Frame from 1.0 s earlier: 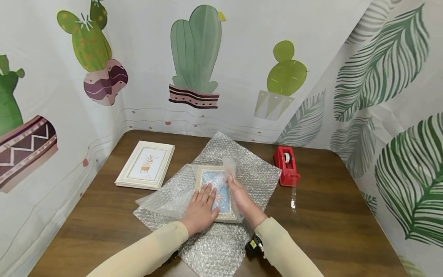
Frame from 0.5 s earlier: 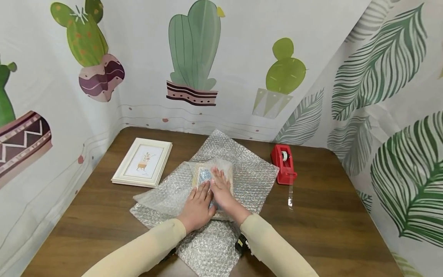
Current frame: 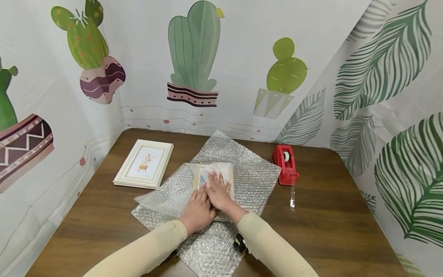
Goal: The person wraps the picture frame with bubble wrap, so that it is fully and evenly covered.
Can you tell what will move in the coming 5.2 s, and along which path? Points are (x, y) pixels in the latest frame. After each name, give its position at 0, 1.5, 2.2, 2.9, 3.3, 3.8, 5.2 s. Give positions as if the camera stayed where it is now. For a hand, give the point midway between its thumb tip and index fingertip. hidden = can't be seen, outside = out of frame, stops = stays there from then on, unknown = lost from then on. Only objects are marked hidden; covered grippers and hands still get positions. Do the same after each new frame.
bubble wrap sheet: (201, 191) (201, 191) (201, 191) (199, 193) (200, 192) (211, 191) (213, 193)
left hand: (215, 200) (210, 200) (205, 202) (178, 215) (169, 203) (202, 186) (224, 199)

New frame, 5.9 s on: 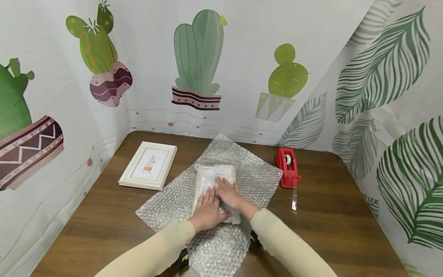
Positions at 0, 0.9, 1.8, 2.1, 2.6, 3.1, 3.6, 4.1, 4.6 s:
strip of clear tape: (294, 199) (294, 199) (294, 199) (294, 199) (294, 199) (294, 199) (294, 199) (295, 197) (293, 186)
left hand: (225, 202) (198, 173) (207, 179) (216, 198) (217, 198) unknown
right hand: (217, 181) (214, 190) (213, 190) (215, 191) (215, 191) (217, 192) (232, 193) (299, 180) (293, 182)

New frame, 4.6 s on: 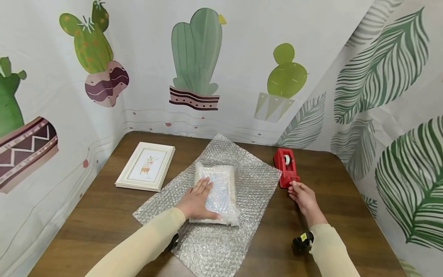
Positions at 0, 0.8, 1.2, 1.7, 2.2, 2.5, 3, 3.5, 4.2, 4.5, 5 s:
strip of clear tape: (292, 187) (289, 188) (289, 188) (288, 187) (288, 188) (291, 186) (295, 185) (297, 171) (248, 173) (230, 177) (218, 182)
right hand: (292, 183) (290, 185) (288, 186) (289, 184) (290, 185) (293, 184) (297, 181) (298, 166) (249, 170) (233, 174) (220, 179)

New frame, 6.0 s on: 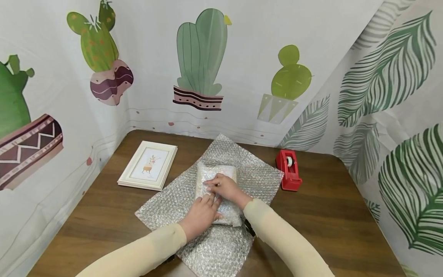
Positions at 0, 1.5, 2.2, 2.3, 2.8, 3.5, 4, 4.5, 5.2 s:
left hand: (222, 209) (216, 207) (216, 206) (216, 207) (216, 207) (216, 205) (217, 204) (196, 197) (197, 200)
right hand: (206, 187) (211, 182) (222, 184) (224, 184) (229, 182) (235, 185) (231, 197) stops

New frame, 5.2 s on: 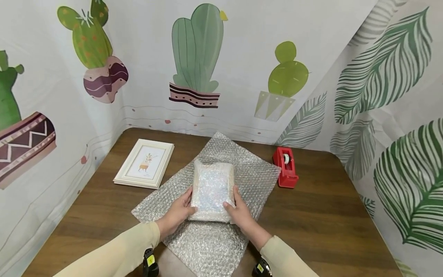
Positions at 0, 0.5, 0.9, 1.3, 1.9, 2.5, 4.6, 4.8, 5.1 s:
cream frame with blue picture: (213, 192) (215, 188) (228, 175) (253, 162) (312, 161) (337, 177) (325, 204) stops
bubble wrap sheet: (213, 192) (215, 188) (228, 175) (253, 162) (312, 161) (337, 177) (325, 204) stops
left hand: (194, 199) (198, 194) (210, 180) (236, 166) (294, 172) (320, 192) (306, 199) (283, 192) (225, 204)
right hand: (230, 194) (234, 191) (248, 179) (275, 164) (335, 162) (363, 182) unknown

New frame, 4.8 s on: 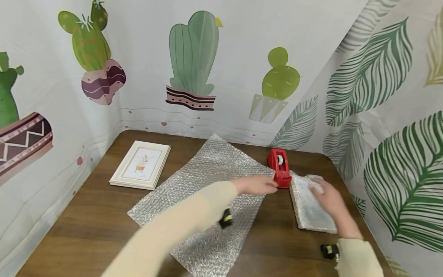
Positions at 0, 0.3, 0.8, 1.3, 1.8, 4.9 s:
bubble wrap sheet: (206, 192) (206, 192) (206, 203) stops
left hand: (276, 191) (220, 203) (179, 221) unknown
right hand: (304, 185) (263, 199) (234, 218) (230, 219) (228, 197) (155, 171)

